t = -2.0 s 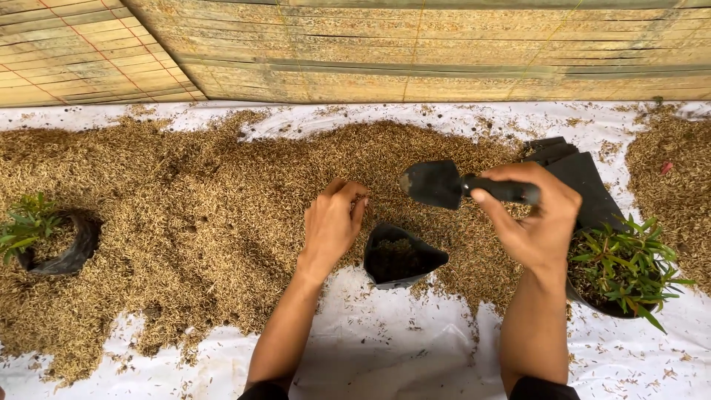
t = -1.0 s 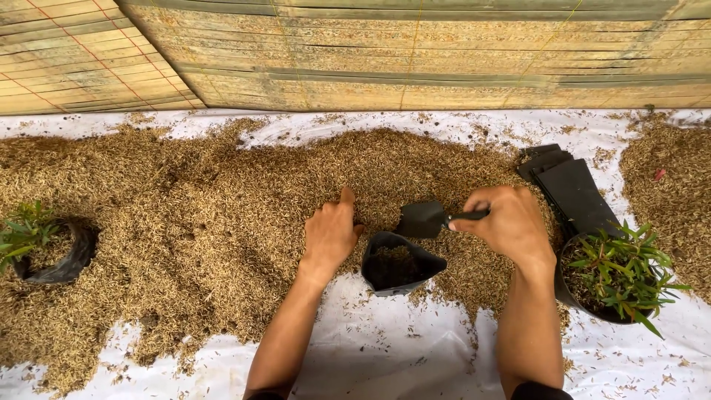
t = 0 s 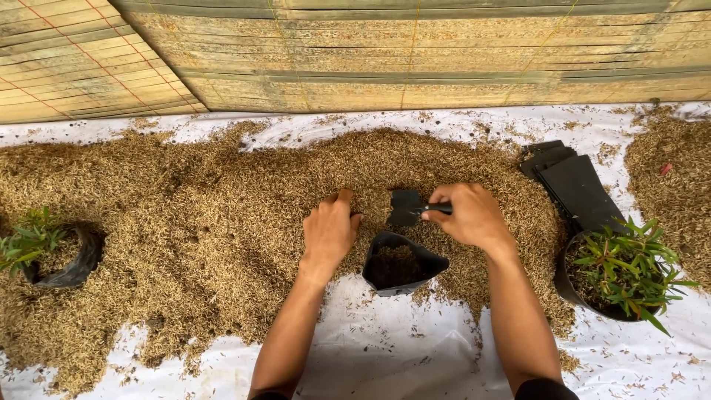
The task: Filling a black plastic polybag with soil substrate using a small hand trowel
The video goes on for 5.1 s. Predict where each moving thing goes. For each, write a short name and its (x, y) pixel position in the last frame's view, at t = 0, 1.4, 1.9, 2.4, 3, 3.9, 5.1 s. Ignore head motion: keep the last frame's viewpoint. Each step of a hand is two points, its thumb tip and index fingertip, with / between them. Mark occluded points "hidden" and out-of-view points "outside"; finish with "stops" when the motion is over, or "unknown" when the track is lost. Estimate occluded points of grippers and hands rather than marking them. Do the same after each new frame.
small black hand trowel: (421, 208) (460, 249) (436, 242) (406, 255) (411, 253) (409, 257) (407, 268)
left hand: (355, 217)/(351, 199) (389, 226)/(394, 224) (388, 225)/(392, 221) (380, 233)/(389, 231) (385, 231)/(393, 227) (386, 232)/(395, 230) (378, 237)/(382, 237)
right hand: (434, 215)/(432, 214) (482, 258)/(481, 249) (455, 250)/(454, 234) (415, 263)/(401, 255) (426, 262)/(406, 257) (428, 263)/(405, 262) (422, 272)/(394, 264)

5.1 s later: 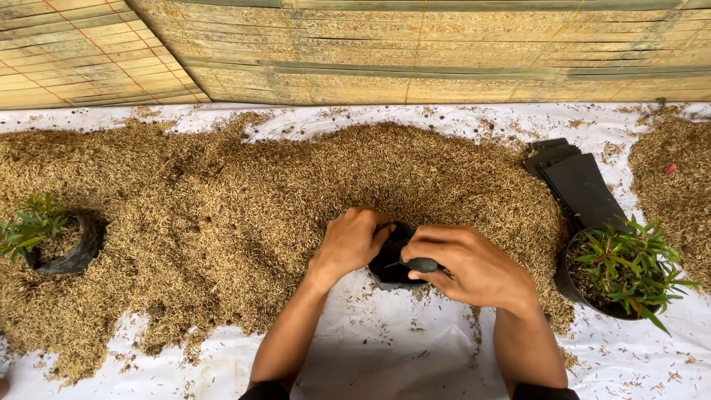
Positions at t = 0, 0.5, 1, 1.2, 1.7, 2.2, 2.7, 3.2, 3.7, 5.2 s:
small black hand trowel: (411, 263) (415, 264) (426, 258) (470, 217) (447, 196) (427, 194) (430, 194) (466, 249) (423, 251) (411, 258)
left hand: (382, 232)/(385, 232) (387, 232)/(390, 233) (383, 216)/(385, 227) (361, 205)/(368, 206) (361, 206)/(361, 201) (361, 204)/(358, 193) (362, 202)/(365, 197) (394, 232)/(395, 217) (388, 235)/(390, 238) (395, 232)/(399, 245)
right hand: (427, 267)/(399, 259) (427, 271)/(409, 262) (435, 265)/(426, 256) (492, 221)/(509, 206) (467, 207)/(465, 202) (446, 201)/(441, 195) (450, 202)/(447, 195) (493, 259)/(492, 246) (429, 257)/(419, 248) (413, 264)/(398, 258)

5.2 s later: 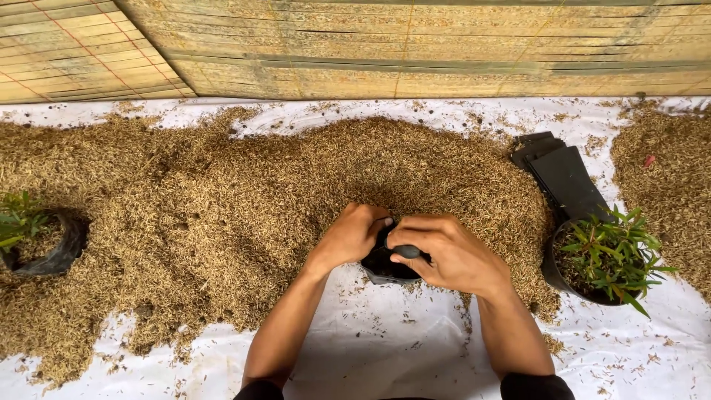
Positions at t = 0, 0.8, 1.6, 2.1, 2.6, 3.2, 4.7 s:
small black hand trowel: (400, 248) (399, 252) (419, 254) (409, 260) (399, 264) (430, 245) (412, 257)
left hand: (384, 224)/(388, 237) (390, 222)/(400, 228) (393, 225)/(400, 228) (386, 225)/(395, 230) (389, 227)/(392, 242) (388, 234)/(385, 239) (388, 201)/(424, 222)
right hand: (402, 254)/(388, 249) (402, 258)/(391, 254) (424, 259)/(414, 255) (413, 267)/(401, 262) (400, 269)/(388, 267) (443, 254)/(432, 245) (422, 264)/(406, 257)

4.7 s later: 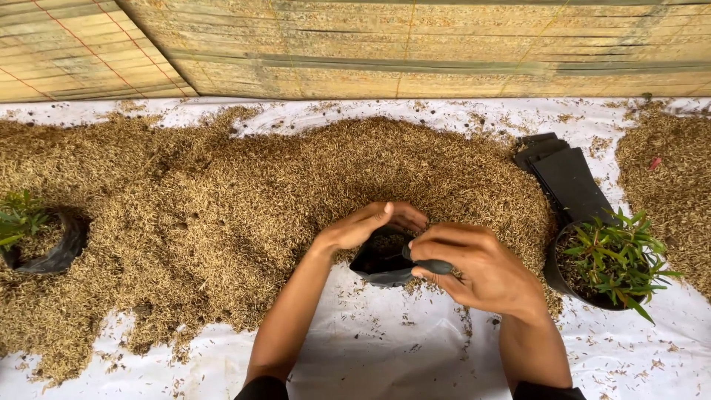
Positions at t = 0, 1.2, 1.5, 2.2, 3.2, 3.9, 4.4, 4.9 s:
small black hand trowel: (416, 259) (404, 261) (399, 270) (406, 254) (413, 249) (415, 260) (419, 265) (416, 253)
left hand: (393, 202)/(428, 224) (397, 222)/(400, 239) (400, 225)/(410, 232) (393, 230)/(401, 226) (400, 227)/(407, 225) (400, 229)/(404, 229) stops
right hand: (426, 266)/(410, 259) (411, 267)/(401, 264) (404, 272)/(396, 271) (415, 260)/(401, 254) (425, 260)/(417, 256) (426, 271)/(416, 266) (432, 275)/(421, 269) (428, 262)/(414, 257)

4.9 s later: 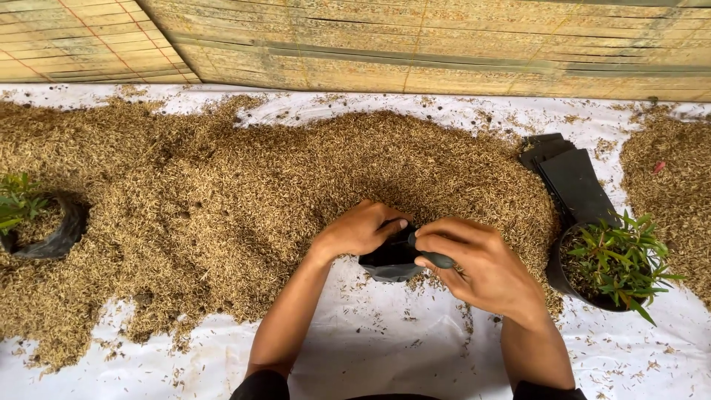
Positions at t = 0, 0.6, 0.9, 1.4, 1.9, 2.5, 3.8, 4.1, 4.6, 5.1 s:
small black hand trowel: (419, 249) (399, 256) (408, 261) (417, 271) (422, 248) (431, 127) (431, 171) (461, 214) (462, 248) (459, 272)
left hand: (402, 222)/(405, 225) (400, 224)/(402, 237) (401, 220)/(404, 235) (401, 220)/(405, 229) (402, 212)/(403, 220) (375, 191)/(377, 189) (362, 184)/(366, 168) (380, 198)/(381, 193) (387, 227)/(393, 216) (386, 213)/(393, 213)
right hand: (431, 258)/(417, 253) (409, 262)/(397, 258) (418, 270)/(405, 265) (427, 277)/(414, 272) (432, 256)/(420, 250) (446, 143)/(448, 134) (455, 187)/(448, 180) (487, 233)/(486, 221) (491, 263)/(489, 247) (486, 283)/(488, 273)

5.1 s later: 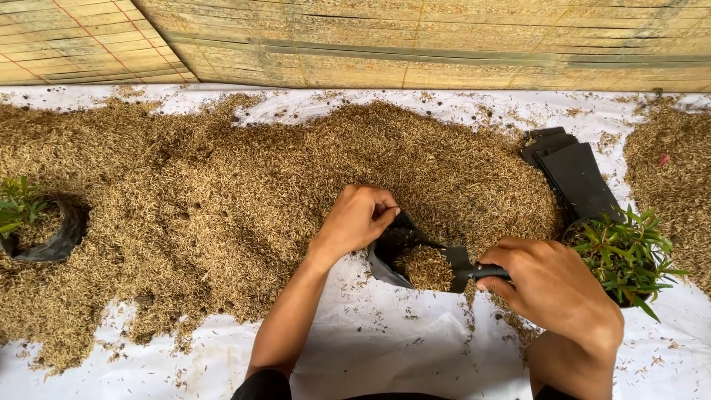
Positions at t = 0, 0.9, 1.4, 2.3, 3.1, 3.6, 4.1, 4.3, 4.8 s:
small black hand trowel: (460, 270) (432, 247) (417, 269) (417, 269) (405, 253) (424, 248) (410, 248) (426, 247) (417, 244)
left hand: (387, 211)/(393, 211) (392, 215)/(398, 213) (391, 217)/(392, 228) (388, 221)/(395, 231) (389, 221)/(394, 231) (393, 220)/(400, 226) (396, 219)/(403, 225) (398, 221)/(407, 222) (397, 226)/(404, 222)
right hand: (487, 280)/(489, 270) (442, 257)/(431, 236) (436, 273)/(412, 269) (436, 274)/(410, 273) (416, 260)/(395, 255) (439, 259)/(417, 254) (433, 255)/(405, 254) (449, 255)/(423, 252) (439, 251)/(417, 251)

